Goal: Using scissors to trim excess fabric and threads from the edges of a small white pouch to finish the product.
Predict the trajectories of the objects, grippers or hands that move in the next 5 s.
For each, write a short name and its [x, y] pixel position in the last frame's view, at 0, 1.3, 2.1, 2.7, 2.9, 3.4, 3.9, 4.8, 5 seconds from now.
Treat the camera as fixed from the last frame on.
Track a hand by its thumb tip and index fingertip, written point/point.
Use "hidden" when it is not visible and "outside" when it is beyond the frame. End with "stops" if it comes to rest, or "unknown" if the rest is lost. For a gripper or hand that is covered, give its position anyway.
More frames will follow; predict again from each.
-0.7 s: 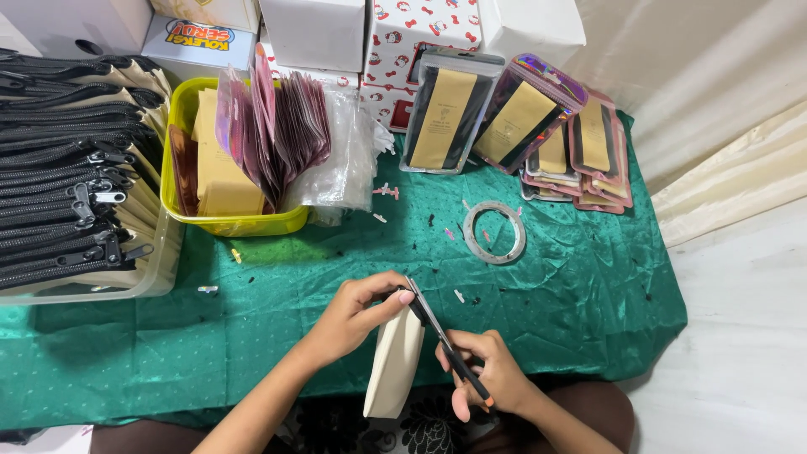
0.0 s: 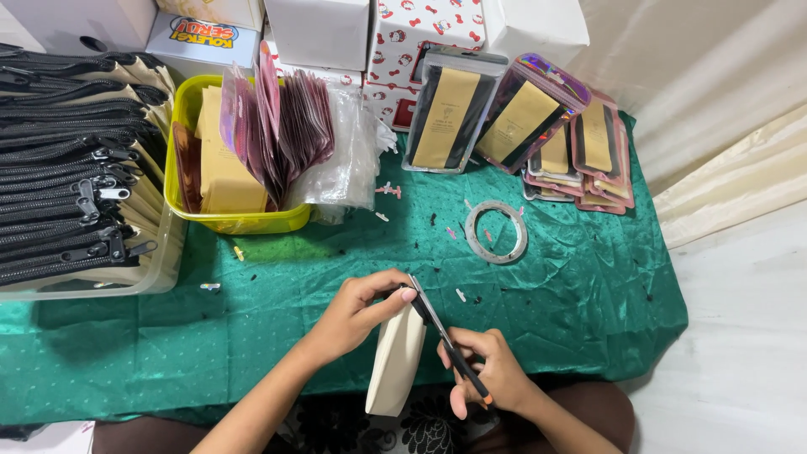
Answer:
black and orange scissors: [450, 343] [452, 342] [450, 341] [469, 326] [455, 337] stops
right hand: [445, 407]/[457, 370] [457, 410]/[464, 373] [445, 401]/[456, 368] [477, 366]/[460, 350] [444, 364]/[457, 365] [464, 404]/[460, 369] [470, 399]/[467, 370] [447, 400]/[468, 370] [466, 402]/[462, 369]

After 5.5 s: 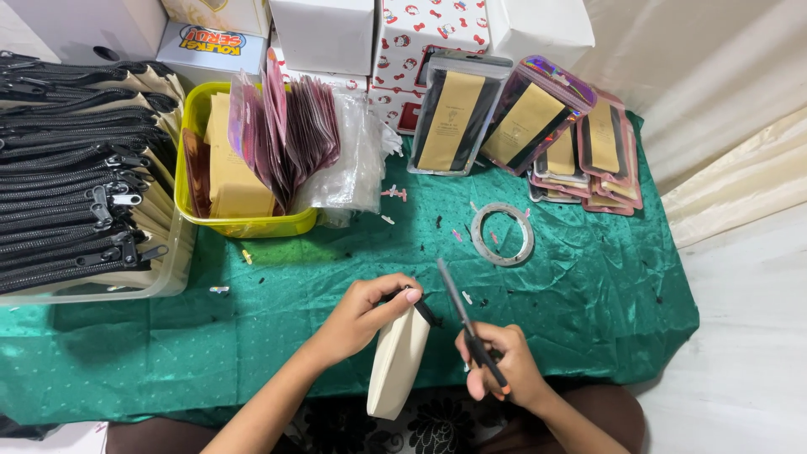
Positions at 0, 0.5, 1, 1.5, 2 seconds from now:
black and orange scissors: [473, 333] [457, 341] stops
right hand: [465, 382]/[472, 361] [452, 402]/[461, 368] [426, 399]/[469, 359] [447, 406]/[463, 367] [456, 412]/[465, 370]

